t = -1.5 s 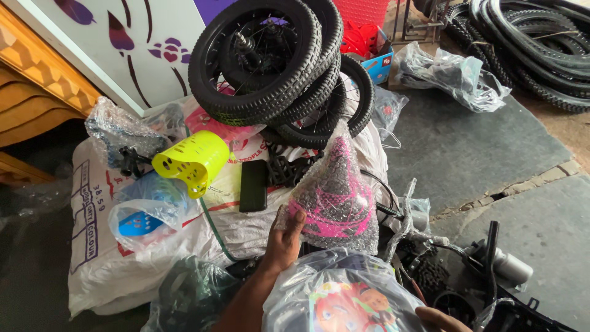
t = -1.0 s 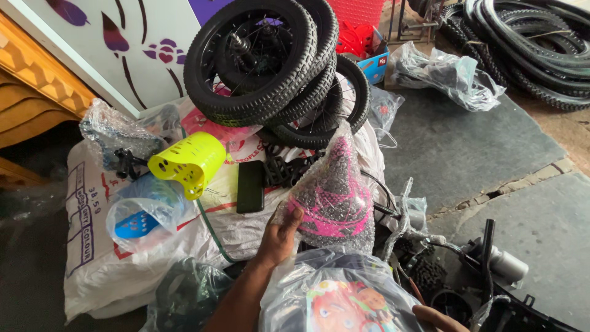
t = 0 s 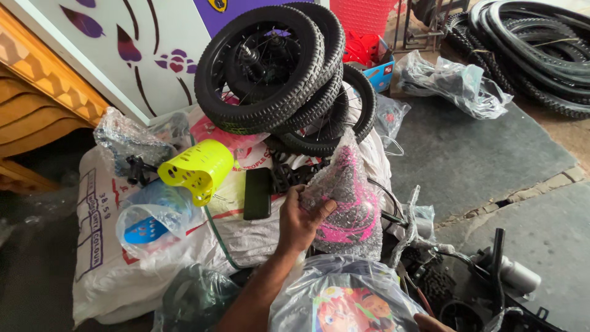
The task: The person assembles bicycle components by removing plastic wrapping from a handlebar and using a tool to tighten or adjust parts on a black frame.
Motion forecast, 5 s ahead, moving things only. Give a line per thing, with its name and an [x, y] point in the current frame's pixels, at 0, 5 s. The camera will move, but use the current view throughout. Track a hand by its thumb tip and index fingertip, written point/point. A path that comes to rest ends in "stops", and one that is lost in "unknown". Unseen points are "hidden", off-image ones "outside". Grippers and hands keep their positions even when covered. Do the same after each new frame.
right hand: [433, 328]/[416, 310] outside/[427, 306]

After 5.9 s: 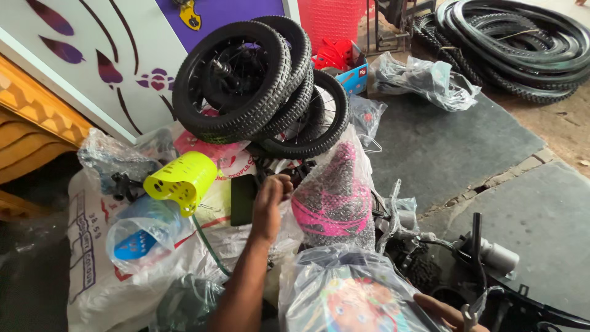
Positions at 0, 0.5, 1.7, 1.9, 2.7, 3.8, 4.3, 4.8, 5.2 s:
pink bubble-wrapped bicycle seat with backrest: [336, 205] [337, 207] [428, 282] [439, 312] [435, 315] [436, 319] stops
silver open-ended wrench: [468, 321] [460, 315] outside outside outside outside outside outside outside
left hand: [277, 178]/[289, 174] [338, 206]/[307, 182] [419, 294]/[414, 274] [434, 327]/[429, 296] outside stops
right hand: [431, 325]/[422, 296] [423, 309]/[413, 297] outside outside outside outside outside outside outside

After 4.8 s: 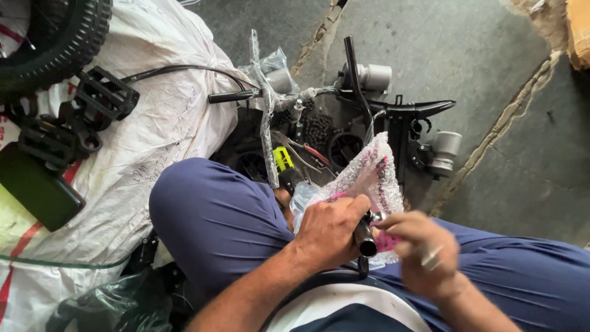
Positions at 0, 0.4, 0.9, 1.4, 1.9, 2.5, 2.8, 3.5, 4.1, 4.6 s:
silver open-ended wrench: [410, 242] [433, 217] [428, 218] [416, 234] [418, 242] [402, 255] [428, 203] [399, 258] [406, 250] [396, 263]
right hand: [395, 240]/[391, 229] [434, 207]/[416, 208] [420, 210]/[406, 207] [409, 225]/[398, 223] [407, 242]/[402, 227] [387, 239]/[384, 236] [428, 195]/[412, 200] [387, 253]/[385, 240] [392, 233]/[390, 226] [382, 252]/[384, 242]

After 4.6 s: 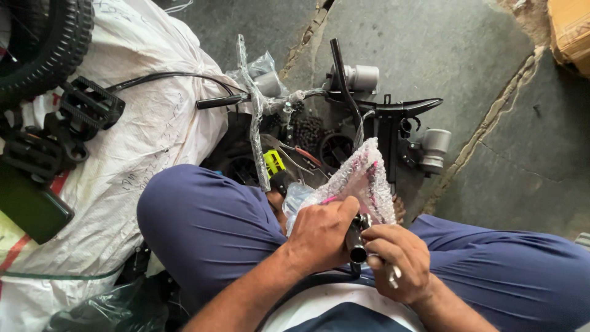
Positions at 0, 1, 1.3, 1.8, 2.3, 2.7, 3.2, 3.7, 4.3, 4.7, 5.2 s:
silver open-ended wrench: [384, 260] [418, 246] [403, 211] [392, 254] [401, 252] [396, 200] [395, 198] [398, 229] [404, 220] [393, 259] [420, 238]
right hand: [370, 250]/[372, 240] [402, 243]/[398, 230] [393, 199]/[385, 209] [375, 239]/[377, 235] [386, 248]/[381, 238] [411, 180]/[393, 195] [395, 189]/[384, 204] [390, 209]/[377, 221] [396, 202]/[384, 214] [381, 252]/[379, 239] [417, 240]/[397, 231]

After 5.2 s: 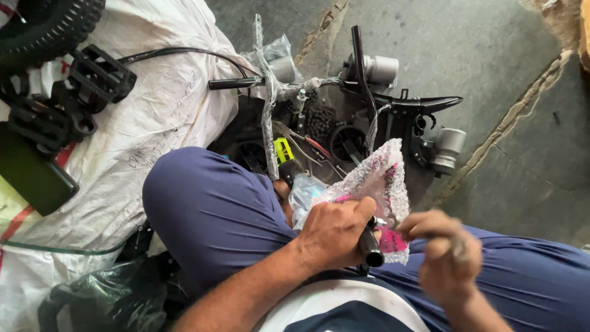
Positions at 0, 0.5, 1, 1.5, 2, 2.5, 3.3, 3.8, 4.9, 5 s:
silver open-ended wrench: [435, 240] [434, 206] [406, 187] [409, 201] [422, 236] [435, 256] [401, 253] [428, 234] [434, 204] [428, 243]
right hand: [433, 241]/[411, 231] [442, 197]/[419, 204] [407, 177]/[394, 196] [412, 188]/[397, 203] [404, 236]/[395, 228] [437, 263]/[411, 243] [388, 252]/[388, 239] [425, 232]/[408, 227] [426, 204]/[412, 208] [420, 237]/[408, 232]

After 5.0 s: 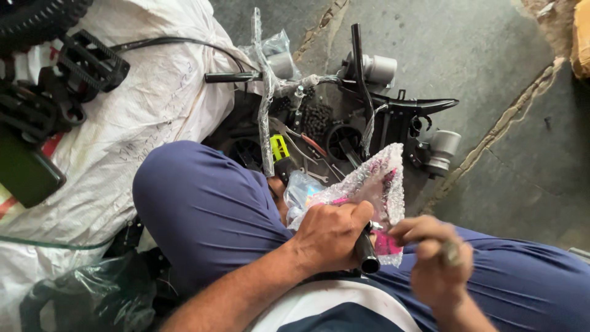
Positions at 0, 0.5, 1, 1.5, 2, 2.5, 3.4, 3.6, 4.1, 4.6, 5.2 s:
silver open-ended wrench: [428, 244] [434, 205] [407, 193] [411, 207] [410, 242] [400, 257] [417, 198] [408, 255] [435, 241] [426, 205] [430, 212]
right hand: [420, 239]/[407, 233] [444, 191]/[417, 204] [408, 182]/[395, 198] [407, 194]/[392, 215] [398, 232]/[388, 231] [382, 250]/[382, 242] [424, 183]/[400, 203] [396, 246]/[388, 241] [451, 236]/[417, 233] [418, 200]/[408, 204] [442, 205]/[412, 215]

